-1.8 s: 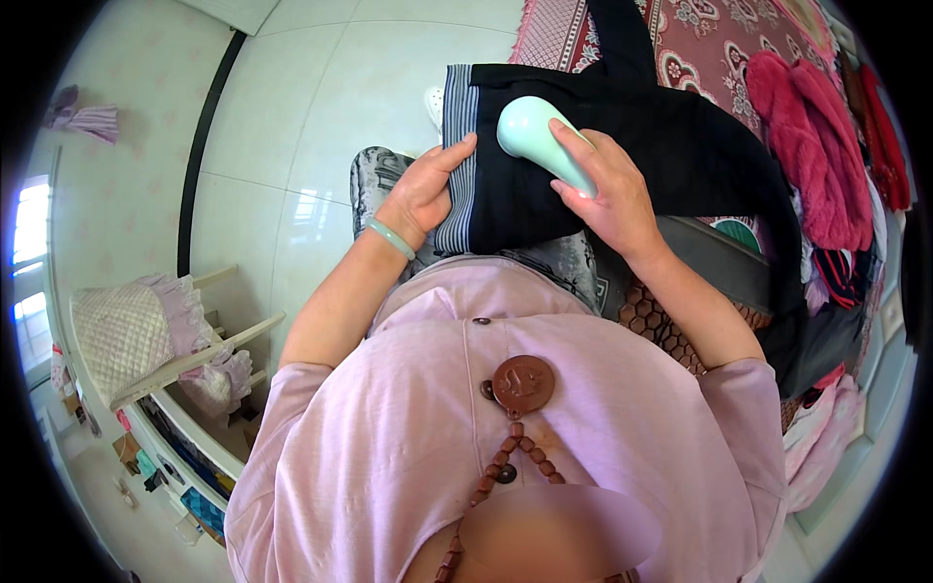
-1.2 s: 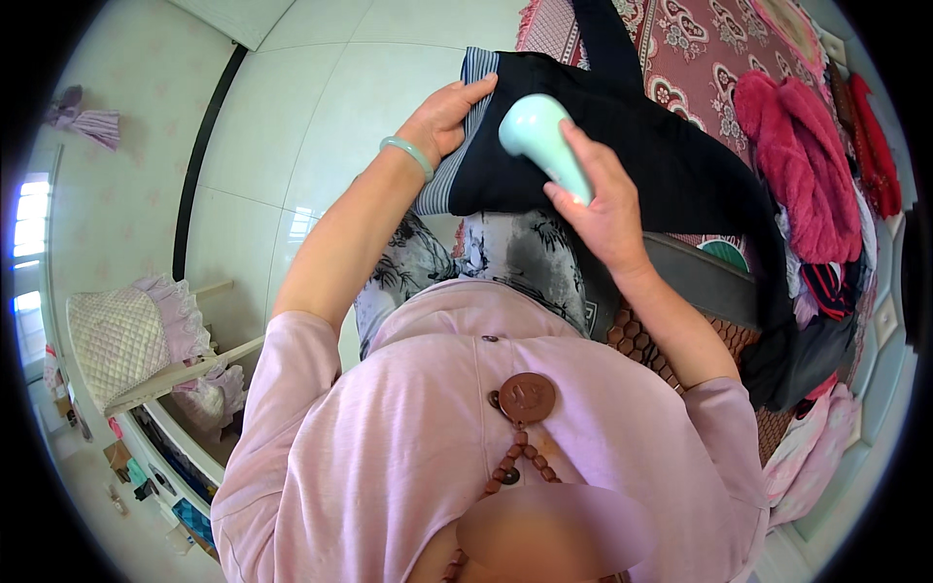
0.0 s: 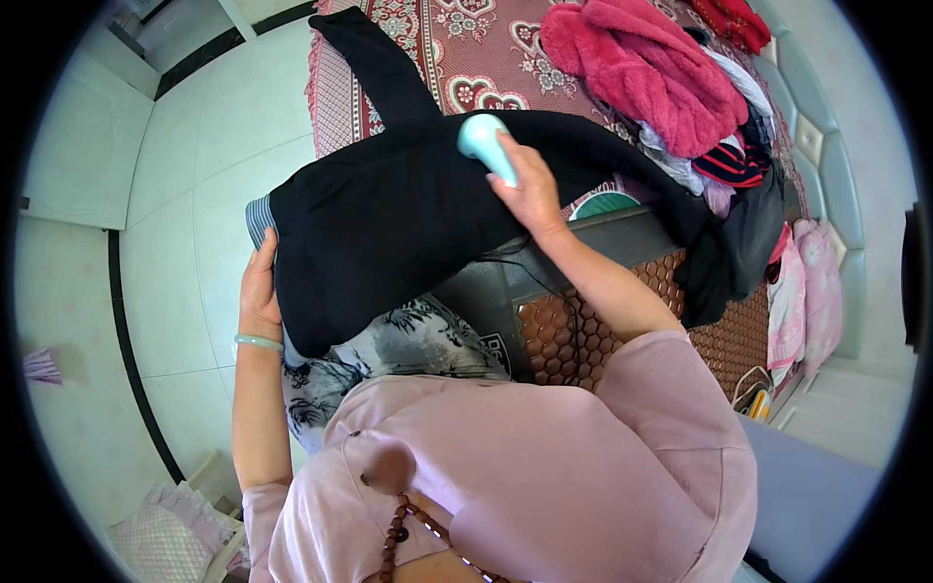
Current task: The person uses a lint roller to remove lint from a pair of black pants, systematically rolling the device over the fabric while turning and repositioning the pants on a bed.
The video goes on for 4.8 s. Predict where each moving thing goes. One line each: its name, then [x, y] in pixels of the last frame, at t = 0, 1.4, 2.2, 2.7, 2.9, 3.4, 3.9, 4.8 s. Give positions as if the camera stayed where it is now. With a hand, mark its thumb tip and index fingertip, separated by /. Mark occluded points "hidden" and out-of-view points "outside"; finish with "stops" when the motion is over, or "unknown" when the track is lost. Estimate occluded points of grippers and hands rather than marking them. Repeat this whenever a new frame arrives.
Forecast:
black pants with striped waistband: [408, 201] [424, 204] [433, 271] [423, 254] [424, 249] [431, 249] [410, 252] [413, 252]
mint green electric lint remover: [488, 146] [638, 147] [690, 151] [479, 259] [600, 202] [666, 179] [619, 167] [608, 180]
left hand: [271, 228]/[300, 220] [244, 251]/[247, 241] [243, 373]/[244, 352] [233, 328]/[243, 324] [239, 331]/[249, 327] [240, 337]/[248, 329] [191, 361]/[198, 352] [210, 367]/[219, 357]
right hand: [495, 178]/[501, 132] [626, 161]/[651, 145] [674, 164]/[701, 148] [501, 294]/[496, 247] [600, 234]/[608, 193] [652, 199]/[682, 175] [619, 197]/[630, 159] [607, 209]/[624, 171]

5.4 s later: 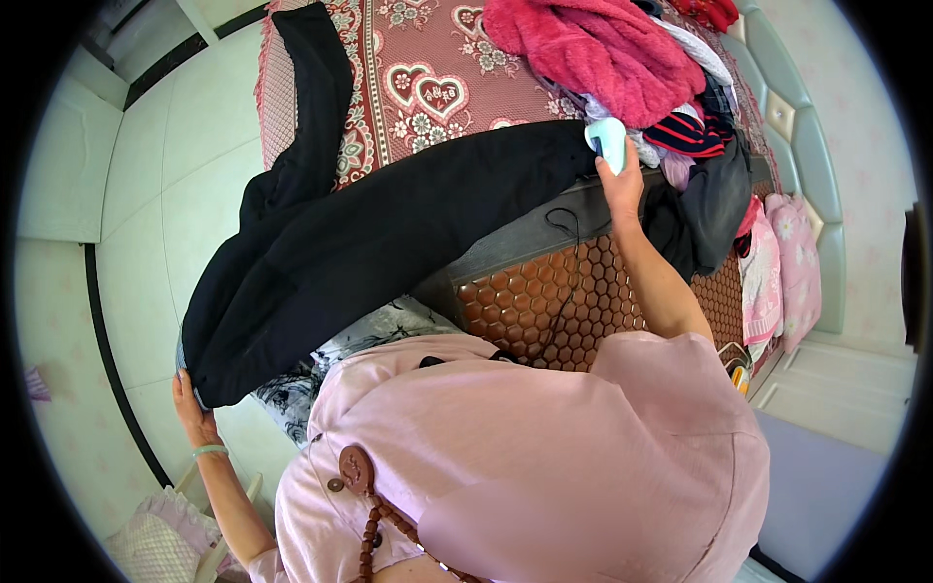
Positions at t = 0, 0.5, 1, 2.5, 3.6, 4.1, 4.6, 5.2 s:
black pants with striped waistband: [364, 233] [366, 235] [370, 240] [344, 255] [265, 234] [264, 238] [265, 247] [270, 228]
mint green electric lint remover: [608, 141] [614, 124] [633, 142] [456, 208] [278, 316] [265, 334] [293, 295] [271, 318]
left hand: [180, 368]/[188, 357] [173, 369]/[180, 359] [171, 364]/[180, 356] [190, 368]/[197, 358] [208, 348]/[216, 347] stops
right hand: [599, 158]/[627, 135] [613, 132]/[624, 116] [623, 157]/[645, 138] [476, 236]/[467, 192] [321, 308]/[267, 311] [299, 321]/[251, 335] [339, 286]/[278, 291] [315, 303]/[261, 310]

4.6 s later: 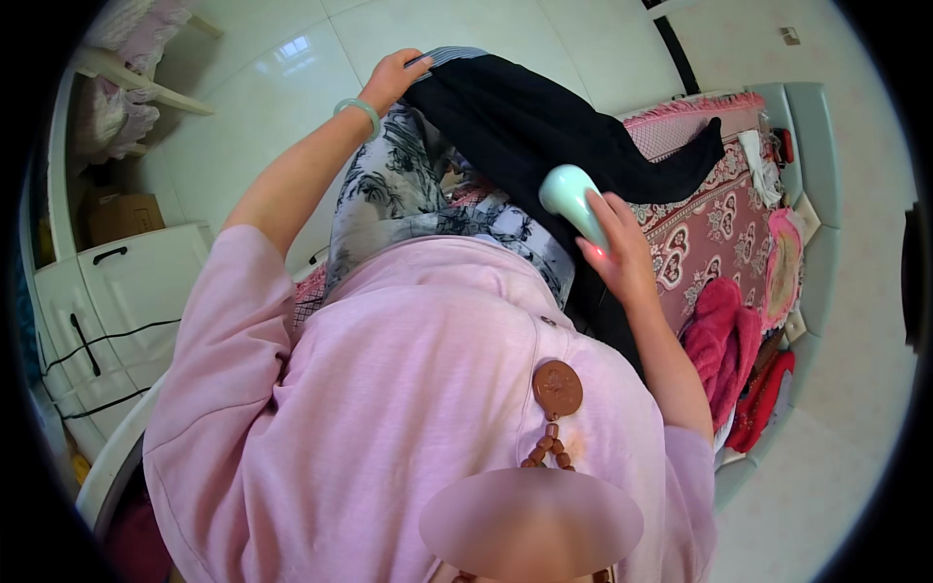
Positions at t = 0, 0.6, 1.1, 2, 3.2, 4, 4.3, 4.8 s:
black pants with striped waistband: [561, 138] [577, 142] [556, 196] [584, 219] [533, 198] [549, 196] stops
mint green electric lint remover: [573, 200] [541, 170] [638, 350] [694, 375] [626, 228] [654, 235] [659, 250] [643, 236]
left hand: [432, 59]/[430, 65] [429, 54]/[425, 61] [414, 48]/[412, 54] outside [395, 74]/[406, 78] [388, 88]/[392, 92] [389, 92]/[393, 96] [390, 96]/[394, 99]
right hand: [582, 242]/[588, 191] [559, 217]/[559, 165] [622, 365]/[652, 357] [688, 374]/[688, 374] [605, 256]/[648, 242] [639, 252]/[670, 242] [639, 264]/[668, 250] [623, 256]/[654, 237]

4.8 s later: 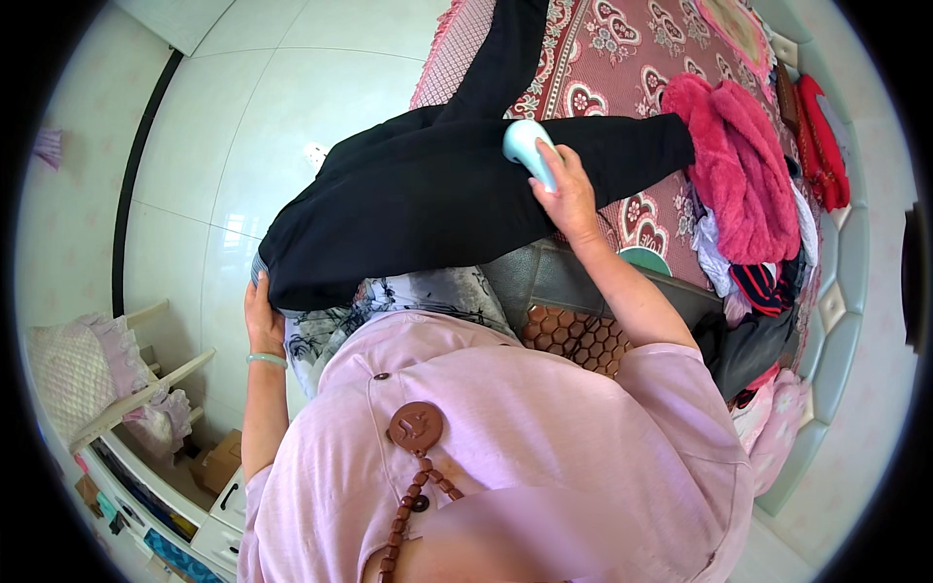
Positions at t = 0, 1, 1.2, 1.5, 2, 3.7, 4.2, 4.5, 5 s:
black pants with striped waistband: [449, 189] [413, 197] [403, 204] [402, 201] [394, 207] [383, 203] [390, 203] [420, 198] [450, 182]
mint green electric lint remover: [531, 149] [403, 153] [342, 173] [398, 148] [329, 192] [399, 201] [346, 171] [341, 180] [503, 141]
right hand: [535, 182]/[539, 140] [427, 188]/[413, 137] [379, 197]/[339, 160] [431, 177]/[391, 136] [375, 204]/[323, 180] [447, 219]/[395, 188] [383, 191]/[339, 161] [380, 201]/[338, 168] [512, 175]/[517, 132]

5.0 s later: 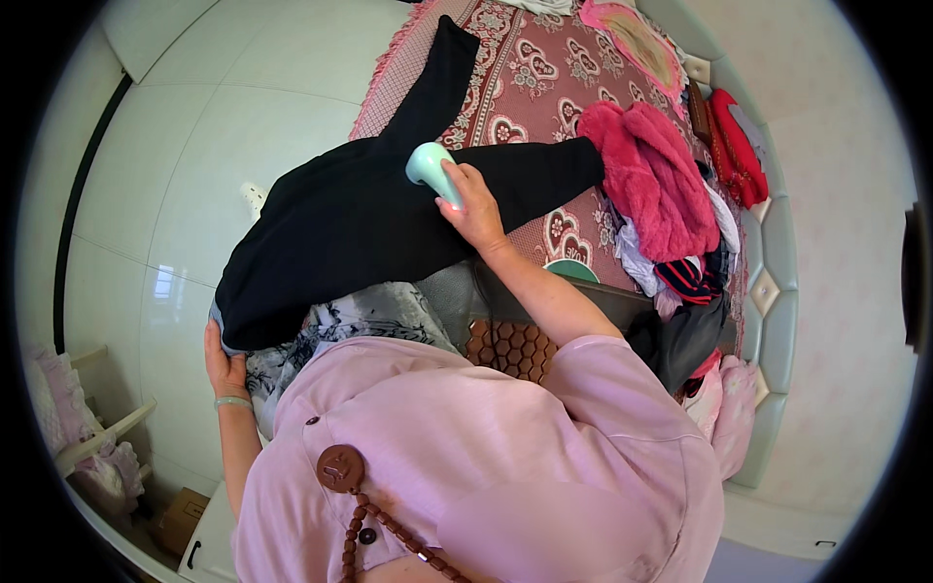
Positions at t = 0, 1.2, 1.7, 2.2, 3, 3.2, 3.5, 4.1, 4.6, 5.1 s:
black pants with striped waistband: [382, 216] [386, 233] [385, 234] [378, 230] [359, 220] [352, 218] [335, 227] [334, 227] [331, 243] [331, 232]
mint green electric lint remover: [434, 171] [522, 147] [571, 147] [487, 158] [367, 172] [354, 169] [298, 191] [305, 186] [243, 264] [286, 206]
right hand: [442, 203]/[447, 161] [521, 171]/[537, 140] [562, 167]/[578, 141] [484, 182]/[501, 148] [382, 202]/[381, 153] [372, 198]/[361, 150] [330, 211]/[295, 174] [344, 199]/[296, 174] [277, 262]/[232, 258] [327, 209]/[275, 195]

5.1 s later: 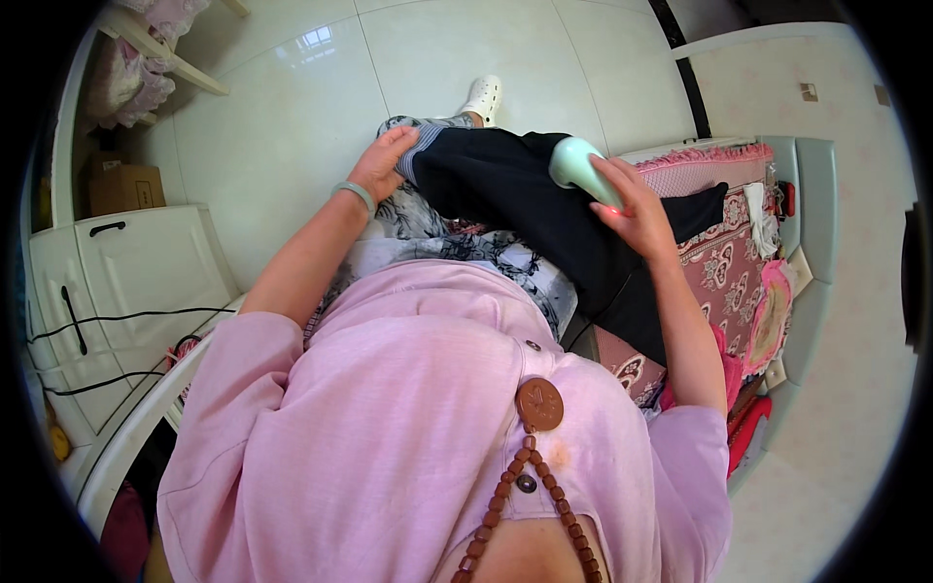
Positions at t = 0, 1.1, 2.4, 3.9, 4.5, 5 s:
black pants with striped waistband: [554, 207] [556, 204] [566, 217] [619, 284] [560, 244] [574, 256]
mint green electric lint remover: [582, 169] [619, 190] [626, 270] [682, 396] [601, 299] [640, 358]
left hand: [416, 130]/[420, 130] [414, 129]/[418, 130] [399, 131]/[400, 124] [506, 273]/[545, 287] [448, 167]/[444, 183] [473, 139]/[479, 146]
right hand: [594, 206]/[591, 157] [620, 222]/[635, 181] [613, 298]/[645, 272] [667, 402]/[691, 400] [582, 326]/[620, 305] [624, 365]/[651, 365]

